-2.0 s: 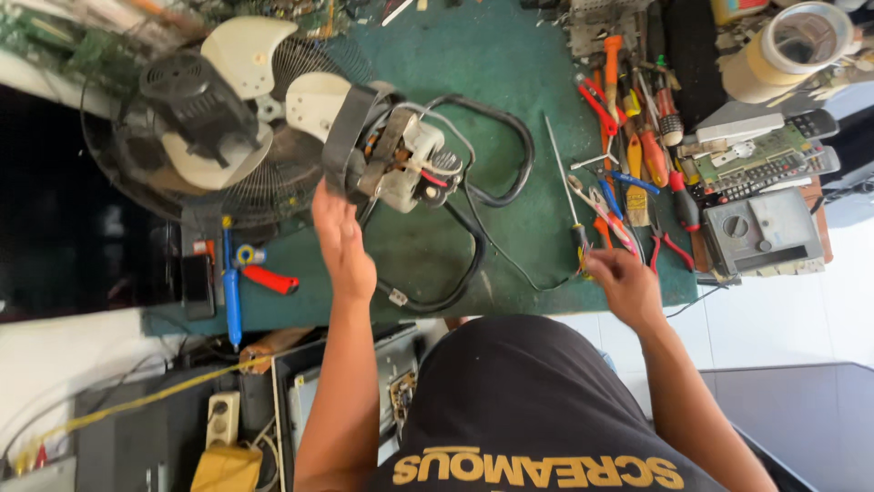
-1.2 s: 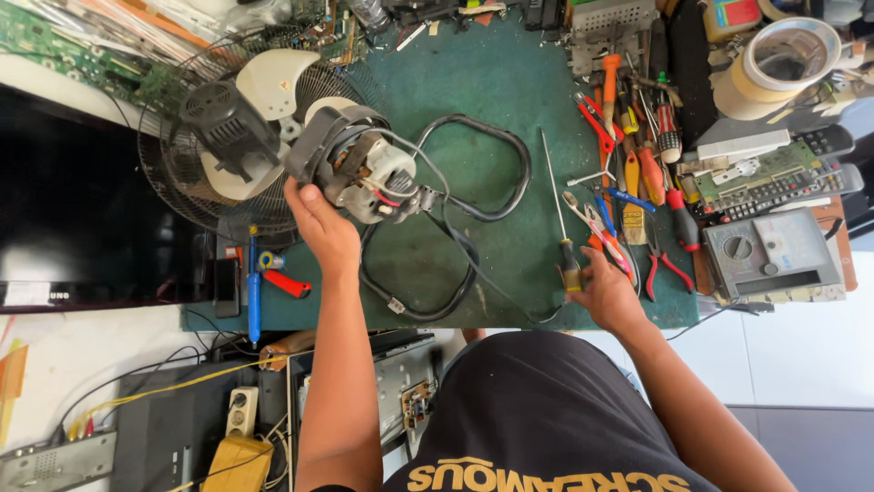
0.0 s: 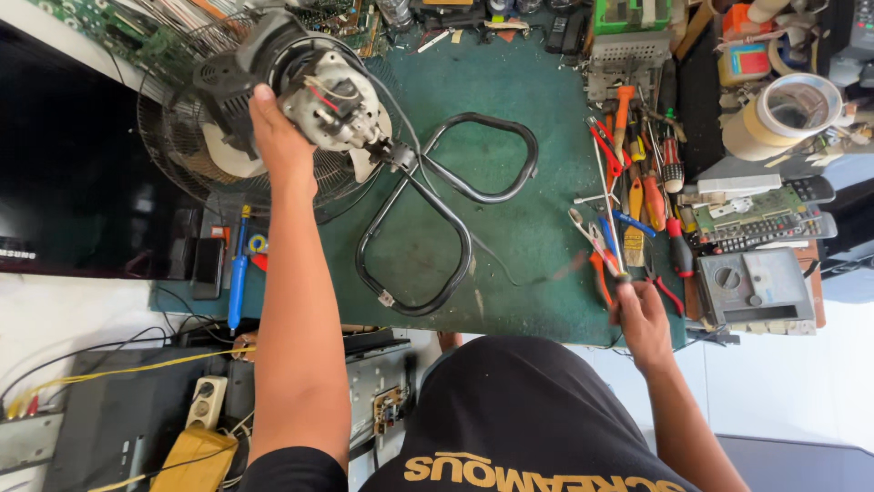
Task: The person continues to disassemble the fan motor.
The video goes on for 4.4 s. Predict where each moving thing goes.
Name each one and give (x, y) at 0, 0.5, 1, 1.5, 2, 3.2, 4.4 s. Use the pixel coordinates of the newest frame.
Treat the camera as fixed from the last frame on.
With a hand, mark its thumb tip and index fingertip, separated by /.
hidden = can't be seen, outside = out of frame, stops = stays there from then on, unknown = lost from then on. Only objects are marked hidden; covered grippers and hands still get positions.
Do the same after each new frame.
fan motor on black tubular stand: (322, 96) (405, 150) (426, 160) (518, 164) (540, 156) (540, 156) (460, 156)
long screwdriver with black and yellow handle: (612, 230) (616, 239) (603, 254) (589, 295) (553, 289) (549, 306) (509, 142)
left hand: (259, 99)/(278, 92) (353, 164)/(350, 151) (447, 216)/(446, 211) (461, 221)/(469, 222) (312, 248)/(319, 241) (305, 234)/(296, 245) (418, 294)/(402, 292)
right hand: (625, 295)/(621, 309) (618, 298)/(633, 294) (602, 326)/(613, 325) (587, 366)/(603, 374) (562, 344)/(574, 350) (556, 360)/(567, 366) (471, 205)/(492, 202)

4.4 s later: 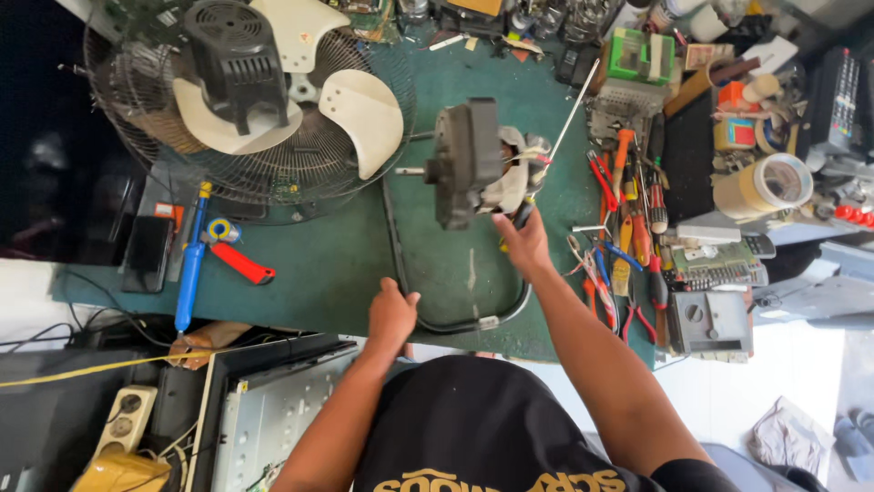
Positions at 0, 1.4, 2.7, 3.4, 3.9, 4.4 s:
fan motor on black tubular stand: (481, 164) (488, 166) (511, 156) (525, 40) (527, 54) (524, 82)
long screwdriver with black and yellow handle: (548, 161) (602, 215) (629, 299) (570, 264) (563, 231) (571, 262)
left hand: (418, 300)/(397, 297) (452, 299)/(429, 276) (458, 237)/(440, 225) (514, 8)/outside (514, 22)/outside (511, 59)/(530, 6)
right hand: (496, 217)/(513, 217) (549, 262)/(561, 271) (597, 388)/(616, 350) (557, 368)/(581, 351) (553, 329)/(577, 309) (611, 364)/(584, 341)

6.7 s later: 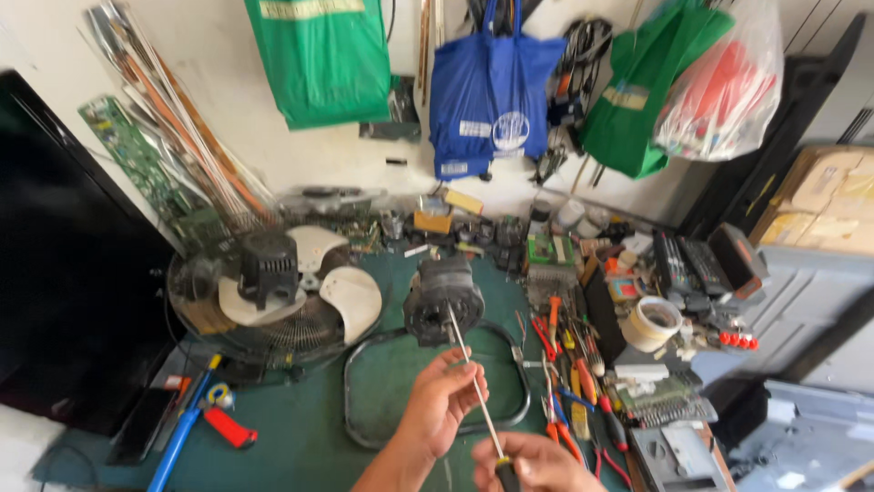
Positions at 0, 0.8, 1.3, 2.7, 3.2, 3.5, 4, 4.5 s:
long screwdriver with black and yellow handle: (488, 417) (490, 433) (487, 432) (491, 439) (494, 439) (495, 450) (509, 449) (507, 464)
left hand: (475, 381)/(469, 367) (474, 378)/(474, 352) (470, 381)/(472, 359) (476, 378)/(473, 355) (425, 316)/(449, 312) (436, 315)/(456, 313) (443, 311)/(446, 316) (419, 375)/(423, 371)

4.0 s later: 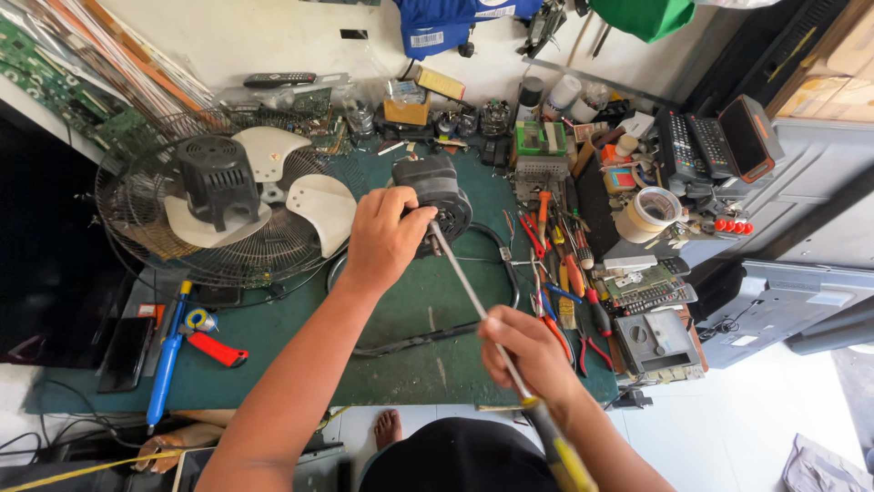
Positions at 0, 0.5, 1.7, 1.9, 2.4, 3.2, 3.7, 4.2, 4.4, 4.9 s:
long screwdriver with black and yellow handle: (503, 353) (499, 363) (470, 353) (468, 353) (470, 351) (478, 367) (488, 368) (481, 362) (471, 366) (483, 366)
left hand: (426, 215)/(430, 221) (403, 284)/(408, 280) (453, 280)/(453, 262) (451, 278)/(452, 262) (453, 277)/(454, 262) (445, 270)/(445, 263) (407, 255)/(390, 228) (405, 259)/(380, 226) (406, 278)/(402, 276) (455, 292)/(456, 291)
right hand: (493, 328)/(486, 342) (499, 357)/(491, 376) (460, 340)/(450, 355) (460, 340)/(449, 353) (461, 340)/(449, 350) (512, 422)/(483, 388) (527, 442)/(502, 410) (482, 459)/(497, 399) (488, 425)/(475, 399) (496, 417)/(473, 401)

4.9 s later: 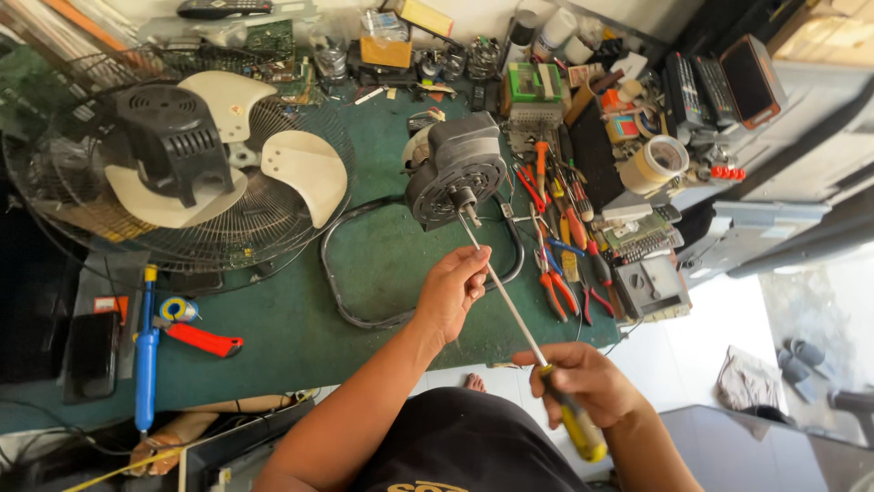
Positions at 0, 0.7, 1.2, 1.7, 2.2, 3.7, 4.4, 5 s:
long screwdriver with black and yellow handle: (527, 335) (526, 331) (517, 335) (521, 332) (520, 335) (566, 350) (594, 333) (574, 348)
left hand: (488, 261)/(487, 259) (489, 258)/(480, 260) (484, 254)/(485, 246) (481, 255)/(479, 240) (464, 228)/(468, 221) (463, 216)/(464, 218) (264, 306)/(267, 324) (259, 339)/(268, 353)
right hand: (550, 385)/(518, 370) (553, 379)/(522, 367) (511, 327)/(508, 335) (516, 307)/(495, 319) (510, 299)/(494, 308) (561, 332)/(557, 345) (602, 320)/(595, 325) (579, 321)/(566, 328)

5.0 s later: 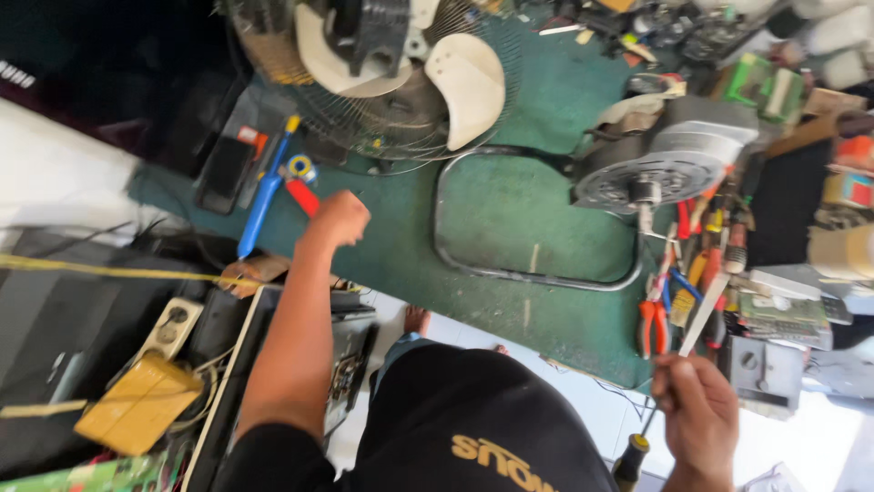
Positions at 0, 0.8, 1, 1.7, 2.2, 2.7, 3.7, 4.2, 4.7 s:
fan motor on black tubular stand: (662, 153) (662, 153) (662, 153) (662, 153) (662, 153) (662, 153) (657, 97) (665, 103) (665, 103)
long screwdriver with black and yellow handle: (660, 394) (685, 371) (677, 358) (683, 358) (695, 359) (686, 366) (662, 302) (673, 308) (646, 318)
left hand: (357, 227)/(360, 243) (679, 271)/(675, 237) (671, 259)/(665, 224) (664, 259)/(664, 226) (656, 239)/(655, 218) (536, 227)/(537, 225) (490, 248)/(506, 233) (651, 164)/(657, 191) (635, 184)/(635, 201)
right hand: (682, 372)/(661, 370) (687, 467)/(694, 419) (678, 453)/(680, 409) (680, 453)/(695, 413) (735, 410)/(687, 371) (706, 411)/(662, 370) (671, 336)/(641, 299) (683, 346)/(645, 305) (637, 359)/(640, 320)

